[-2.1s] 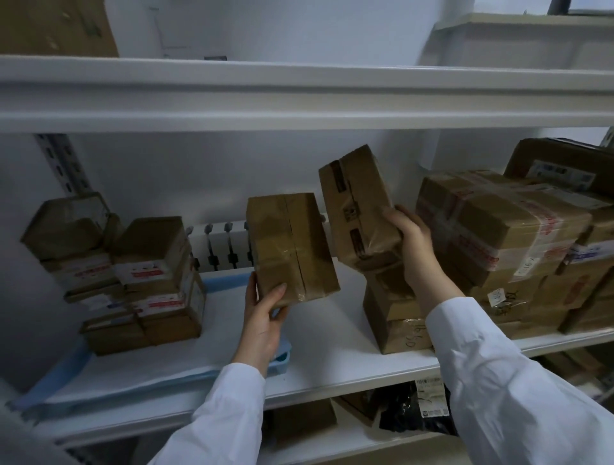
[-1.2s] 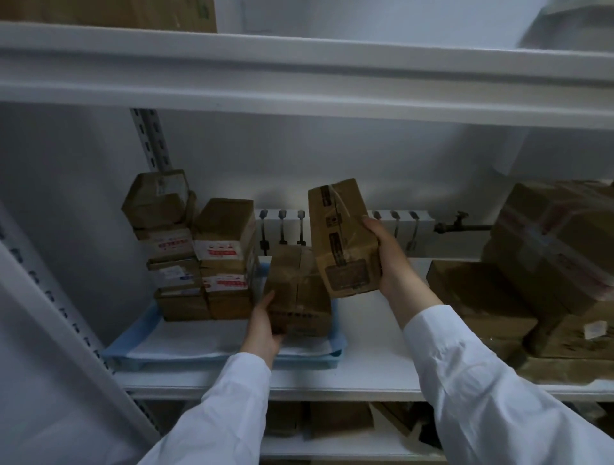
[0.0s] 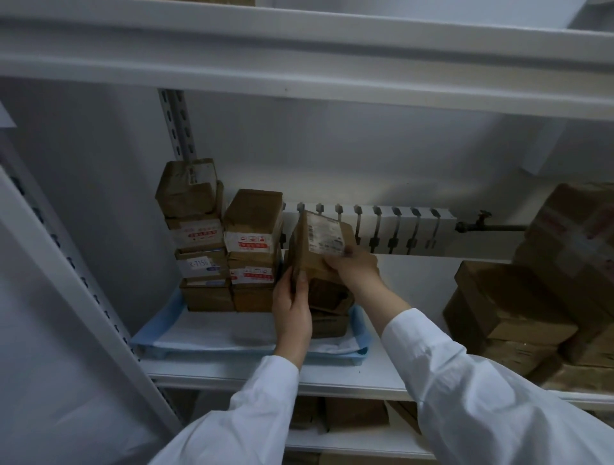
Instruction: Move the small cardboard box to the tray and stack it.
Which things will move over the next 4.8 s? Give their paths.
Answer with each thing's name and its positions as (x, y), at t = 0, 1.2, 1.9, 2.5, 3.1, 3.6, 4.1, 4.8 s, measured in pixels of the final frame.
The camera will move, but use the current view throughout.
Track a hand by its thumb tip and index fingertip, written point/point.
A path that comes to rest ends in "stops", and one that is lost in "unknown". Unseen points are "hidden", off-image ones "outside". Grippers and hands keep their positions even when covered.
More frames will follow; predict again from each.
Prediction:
small box with white label and black print: (321, 259) (310, 264) (329, 285) stops
flat plain cardboard box: (513, 300) (513, 300) (513, 300) (516, 296) (504, 290) (475, 270) (427, 233) (319, 236)
left hand: (301, 271)/(300, 260) (307, 273)/(272, 261) (437, 295)/(434, 286) (502, 298)/(482, 308) (474, 293)/(471, 295) (447, 292)/(429, 271) (395, 233)/(382, 225) (290, 240)/(274, 229)
right hand: (322, 247)/(336, 247) (359, 252)/(349, 273) (457, 266)/(447, 262) (528, 285)/(540, 278) (542, 285)/(541, 279) (498, 270)/(491, 269) (441, 239)/(442, 232) (341, 237)/(343, 229)

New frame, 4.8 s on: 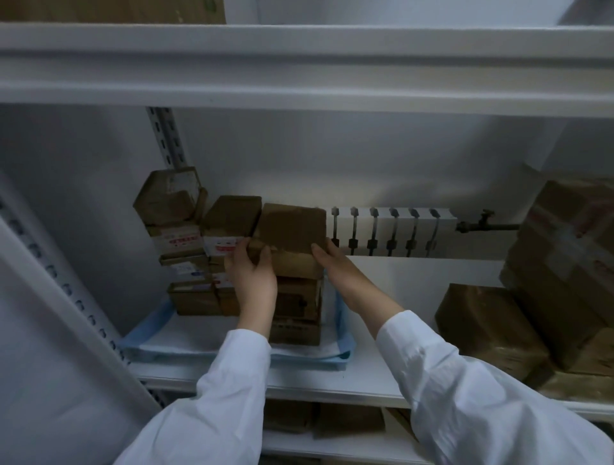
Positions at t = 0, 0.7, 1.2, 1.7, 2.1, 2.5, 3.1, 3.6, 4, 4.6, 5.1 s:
flat plain cardboard box: (290, 240) (297, 258) stops
small box marked 16-50: (489, 329) (489, 329) (497, 331) (467, 297) (434, 239) (375, 192) (292, 199) (291, 203) (289, 198) (280, 200) (280, 200)
left hand: (262, 244)/(248, 234) (418, 250)/(409, 229) (489, 329)/(486, 331) (464, 303)/(458, 306) (426, 249)/(404, 246) (407, 209)/(365, 178) (298, 199)/(284, 181) (296, 199)/(271, 159) (312, 210)/(261, 177) (382, 228)/(372, 209) (419, 242)/(431, 242)
right hand: (313, 241)/(320, 233) (439, 256)/(456, 256) (481, 306)/(505, 304) (484, 277)/(478, 272) (460, 238)/(452, 237) (420, 217)/(400, 214) (324, 196)/(303, 202) (317, 198)/(306, 201) (342, 217)/(349, 210) (417, 244)/(405, 242) (467, 244)/(456, 241)

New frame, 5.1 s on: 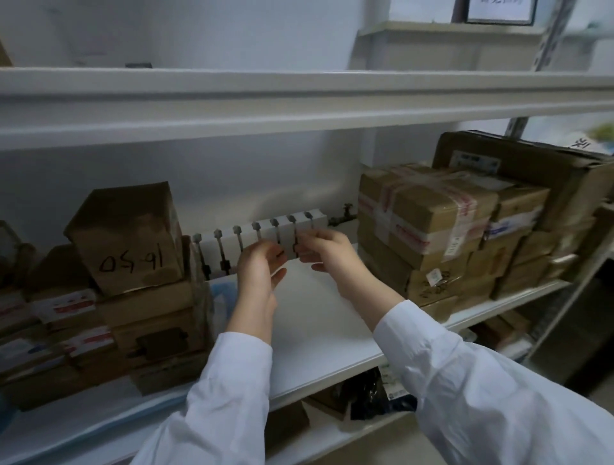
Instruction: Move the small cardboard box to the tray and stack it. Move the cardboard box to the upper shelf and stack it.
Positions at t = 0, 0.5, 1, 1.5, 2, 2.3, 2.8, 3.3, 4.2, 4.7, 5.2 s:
box with red-printed tape, K-9115: (424, 215) (424, 215) (415, 216) (411, 217) (376, 240) (380, 212) (419, 156) (444, 47) outside outside outside
left hand: (269, 244)/(277, 241) (372, 221)/(370, 223) (431, 201)/(436, 212) (418, 197)/(426, 212) (349, 218)/(363, 239) (325, 200)/(360, 234) (609, 158)/(431, 177) outside/(470, 5) outside outside (341, 5)/outside
right hand: (302, 236)/(295, 235) (424, 187)/(423, 178) (462, 183)/(464, 185) (478, 169)/(466, 173) (496, 151)/(459, 167) (503, 145)/(475, 159) (566, 103)/(511, 142) outside/(567, 92) outside outside (408, 15)/(381, 27)

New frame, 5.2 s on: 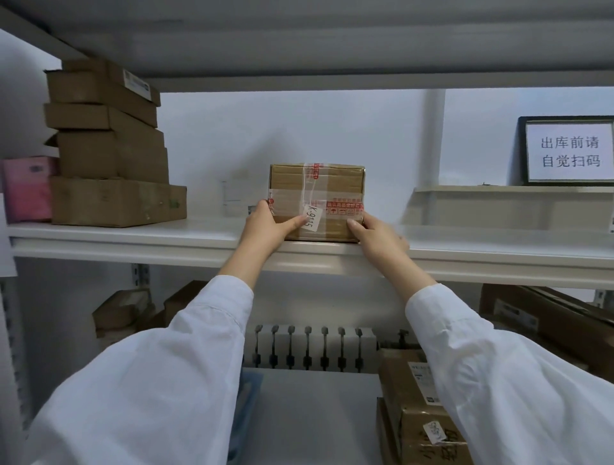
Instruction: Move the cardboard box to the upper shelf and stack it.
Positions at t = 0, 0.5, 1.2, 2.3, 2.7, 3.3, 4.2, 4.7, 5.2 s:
box with red-printed tape, K-9115: (317, 202) (310, 201) (297, 195) stops
box with handwritten Chinese characters: (419, 407) (419, 407) (419, 407) (434, 402) (419, 388) (388, 359) (361, 272) (380, 177) (363, 93)
left hand: (307, 214)/(273, 202) (304, 218)/(258, 193) (362, 279)/(371, 276) (418, 389)/(412, 405) (392, 354)/(395, 380) (322, 309)/(341, 354) (291, 249)/(312, 274) (285, 165)/(313, 186) (326, 110)/(315, 107)
right hand: (354, 216)/(348, 217) (348, 221)/(344, 214) (383, 296)/(373, 290) (432, 372)/(445, 377) (433, 347)/(442, 344) (443, 306)/(464, 319) (441, 234)/(463, 253) (515, 139)/(511, 139) (414, 109)/(434, 85)

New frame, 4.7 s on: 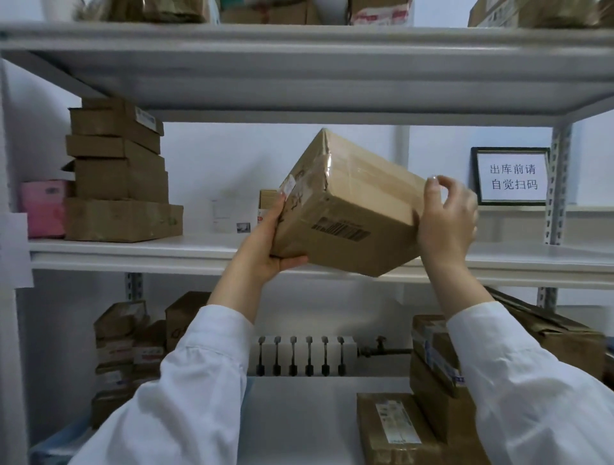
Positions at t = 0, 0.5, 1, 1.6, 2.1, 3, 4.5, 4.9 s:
box with handwritten Chinese characters: (347, 203) (335, 149) (314, 152) (300, 157) (297, 157) (293, 152) stops
cardboard box with barcode and shipping label: (397, 430) (397, 430) (397, 430) (397, 430) (397, 430) (397, 430) (391, 419) (372, 394)
left hand: (282, 193)/(301, 208) (311, 154)/(302, 150) (288, 153)/(275, 142) (264, 168)/(273, 179) (264, 174)/(245, 176) (328, 275)/(339, 269) (372, 407)/(365, 413) (348, 377)/(344, 383)
right hand: (436, 178)/(438, 176) (369, 159)/(386, 138) (347, 159)/(349, 149) (323, 172)/(330, 162) (327, 180)/(334, 167) (374, 275)/(368, 283) (403, 405)/(401, 412) (393, 376)/(395, 384)

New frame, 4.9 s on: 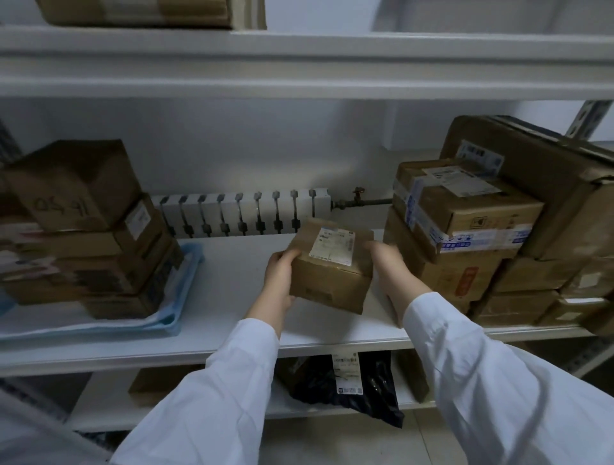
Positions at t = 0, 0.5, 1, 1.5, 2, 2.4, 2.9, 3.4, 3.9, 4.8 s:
cardboard box with barcode and shipping label: (332, 265) (280, 247) (231, 182) outside hidden hidden hidden hidden hidden hidden
left hand: (301, 249)/(298, 253) (212, 219)/(237, 244) (206, 230)/(144, 120) (1, 28)/outside unknown
right hand: (361, 243)/(363, 249) (349, 184)/(358, 198) (345, 152)/(318, 178) outside/(315, 72) outside unknown

